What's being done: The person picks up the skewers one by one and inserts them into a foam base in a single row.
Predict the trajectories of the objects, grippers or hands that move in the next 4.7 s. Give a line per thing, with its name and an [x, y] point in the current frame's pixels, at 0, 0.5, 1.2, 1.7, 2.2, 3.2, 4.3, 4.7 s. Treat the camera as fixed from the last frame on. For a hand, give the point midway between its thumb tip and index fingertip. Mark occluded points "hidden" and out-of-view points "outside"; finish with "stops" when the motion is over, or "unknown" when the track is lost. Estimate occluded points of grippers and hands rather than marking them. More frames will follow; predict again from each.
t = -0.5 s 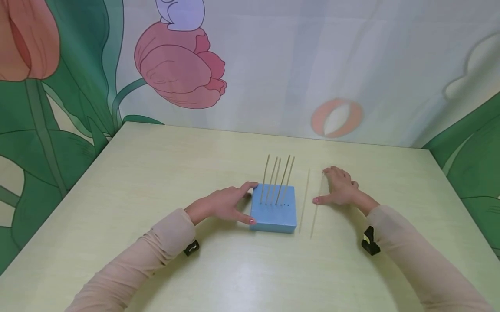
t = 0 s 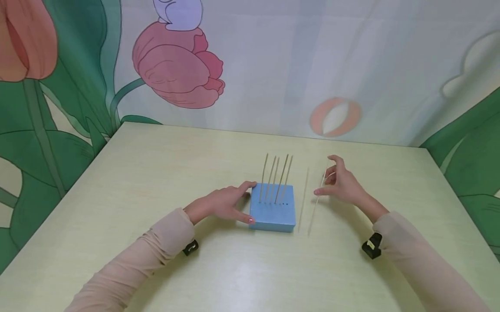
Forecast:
thin wooden skewer: [316, 202] [318, 198] [326, 170] [314, 170] [297, 172] [291, 179] stops
right hand: [316, 172] [319, 162] [318, 161] [306, 162] [292, 166] [285, 175] [301, 171] [302, 173]

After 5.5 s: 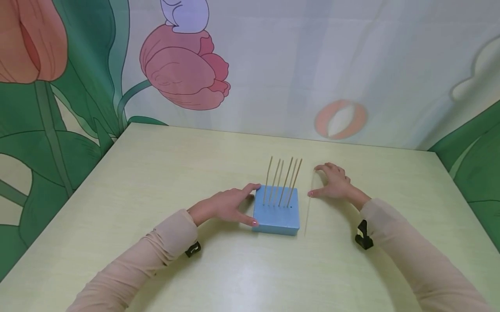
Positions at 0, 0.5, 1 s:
thin wooden skewer: [309, 203] [313, 200] [321, 176]
right hand: [307, 178] [317, 162] [318, 160]

